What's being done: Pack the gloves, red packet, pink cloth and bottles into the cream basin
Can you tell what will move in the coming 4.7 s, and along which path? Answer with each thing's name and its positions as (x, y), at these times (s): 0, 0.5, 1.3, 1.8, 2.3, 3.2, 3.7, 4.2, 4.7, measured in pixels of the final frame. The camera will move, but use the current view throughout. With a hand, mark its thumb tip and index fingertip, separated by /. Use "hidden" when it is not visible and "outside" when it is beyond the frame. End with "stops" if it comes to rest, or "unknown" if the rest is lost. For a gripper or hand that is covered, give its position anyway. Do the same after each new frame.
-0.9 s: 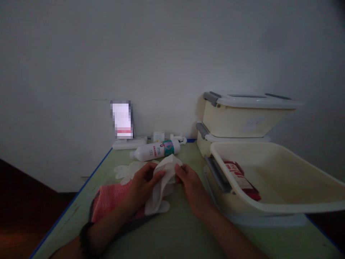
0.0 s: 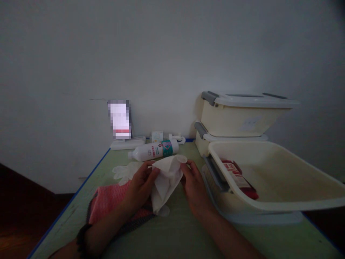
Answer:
white latex glove: (164, 181) (158, 186) (161, 183) (161, 181) (158, 183) (158, 185) (163, 180) (153, 137) (146, 143)
left hand: (160, 168)/(160, 167) (157, 167)/(156, 168) (158, 168)/(155, 169) (157, 168)/(156, 160) (155, 167)/(153, 163) (156, 167)/(156, 165) (155, 166)/(155, 168) (150, 124)/(151, 126) (148, 128)/(147, 122)
right hand: (181, 163)/(179, 164) (168, 170)/(169, 172) (176, 164)/(176, 166) (169, 174)/(175, 155) (170, 173)/(170, 164) (164, 182)/(162, 176) (180, 165)/(177, 155) (170, 119)/(173, 116) (167, 118)/(154, 128)

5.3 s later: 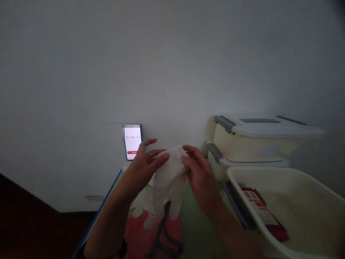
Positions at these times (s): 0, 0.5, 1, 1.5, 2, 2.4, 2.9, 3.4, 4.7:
white latex glove: (168, 178) (183, 179) (186, 181) (186, 185) (186, 185) (188, 187) (185, 187) (184, 184) (178, 183)
left hand: (169, 153)/(159, 143) (184, 157)/(175, 145) (182, 150)/(181, 148) (185, 156)/(177, 145) (177, 152)/(173, 148) (174, 153)/(176, 148) (178, 151)/(174, 151) (172, 147)/(169, 144) (169, 147)/(165, 143)
right hand: (182, 156)/(182, 150) (203, 150)/(198, 150) (208, 150)/(206, 150) (201, 152)/(203, 148) (205, 155)/(203, 152) (205, 156)/(199, 153) (200, 154)/(198, 151) (203, 153)/(200, 147) (190, 158)/(191, 147)

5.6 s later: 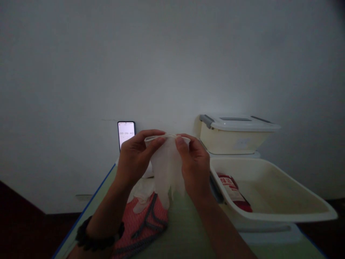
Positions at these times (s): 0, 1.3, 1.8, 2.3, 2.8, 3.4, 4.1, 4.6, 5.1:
white latex glove: (167, 167) (161, 168) (167, 172) (175, 173) (174, 174) (168, 175) (168, 178) (171, 180) (173, 181)
left hand: (165, 139)/(163, 135) (158, 133)/(157, 132) (164, 141)/(163, 140) (171, 145)/(168, 144) (172, 146)/(171, 143) (174, 147)/(169, 144) (176, 149)/(173, 145) (174, 148)/(176, 142) (174, 151)/(177, 145)
right hand: (179, 139)/(176, 139) (175, 144)/(174, 139) (190, 153)/(187, 156) (198, 145)/(193, 141) (194, 148)/(188, 144) (190, 151)/(182, 145) (186, 156)/(183, 154) (187, 155)/(186, 153) (188, 155)/(189, 153)

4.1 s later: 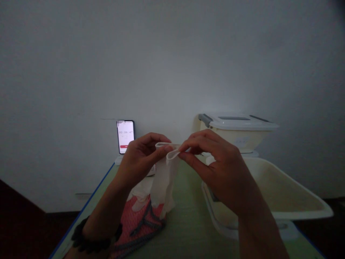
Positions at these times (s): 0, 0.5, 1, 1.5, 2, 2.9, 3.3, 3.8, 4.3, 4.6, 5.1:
white latex glove: (164, 176) (167, 178) (170, 179) (170, 180) (169, 180) (173, 181) (175, 173) (193, 175) (195, 175) (202, 162) (192, 164)
left hand: (173, 147)/(170, 144) (171, 146)/(173, 141) (171, 149)/(174, 143) (172, 151)/(174, 146) (173, 150)/(173, 147) (176, 150)/(175, 147) (186, 171)/(183, 155) (189, 204)/(190, 199) (178, 212)/(180, 204) (175, 195)/(176, 190) (182, 204)/(185, 193)
right hand: (183, 155)/(179, 152) (183, 154)/(182, 151) (184, 153)/(186, 151) (184, 154)/(186, 152) (181, 154)/(186, 148) (181, 151)/(183, 149) (188, 141)/(192, 141) (210, 131)/(214, 131) (225, 128)/(229, 128) (216, 129)/(220, 129) (213, 128)/(217, 126)

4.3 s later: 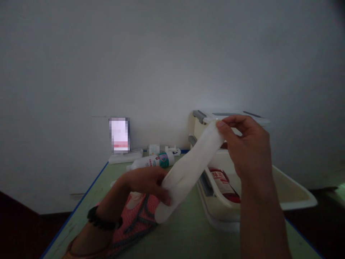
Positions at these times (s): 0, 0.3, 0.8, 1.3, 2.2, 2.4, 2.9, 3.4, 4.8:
white latex glove: (189, 170) (195, 157) (185, 160) (190, 156) (192, 155) (188, 164) (182, 166) (182, 166) (165, 160)
left hand: (172, 208)/(174, 200) (169, 192)/(171, 186) (176, 200)/(180, 189) (176, 187)/(174, 184) (178, 201)/(176, 188) (175, 174)/(176, 153) (186, 182)/(186, 178) (180, 185)/(183, 196) (163, 151)/(166, 154)
right hand: (218, 123)/(222, 123) (209, 124)/(213, 124) (206, 122)/(210, 121) (211, 122)/(215, 120) (206, 123)/(211, 121) (192, 131)/(197, 128) (193, 131)/(197, 125) (199, 124)/(207, 120) (175, 168)/(177, 160)

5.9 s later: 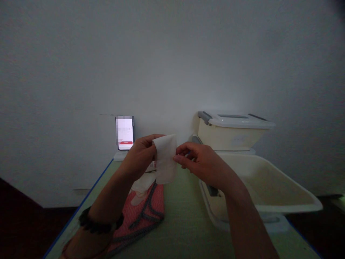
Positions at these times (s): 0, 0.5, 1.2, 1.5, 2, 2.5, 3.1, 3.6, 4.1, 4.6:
white latex glove: (165, 157) (167, 155) (171, 155) (170, 157) (170, 158) (169, 158) (174, 158) (172, 155) (175, 154) (179, 155)
left hand: (167, 147)/(172, 140) (165, 145)/(169, 138) (166, 146)/(168, 141) (165, 142)/(167, 138) (164, 141)/(167, 136) (165, 142)/(169, 139) (165, 139)/(170, 138) (164, 136)/(165, 138) (165, 137)/(168, 139) (173, 141)/(174, 140)
right hand: (174, 158)/(175, 159) (175, 159)/(179, 159) (181, 160)/(185, 161) (179, 160)/(184, 161) (178, 160)/(184, 161) (178, 153)/(182, 152) (183, 148)/(188, 148) (183, 149)/(189, 149) (185, 147)/(191, 136) (186, 146)/(187, 139)

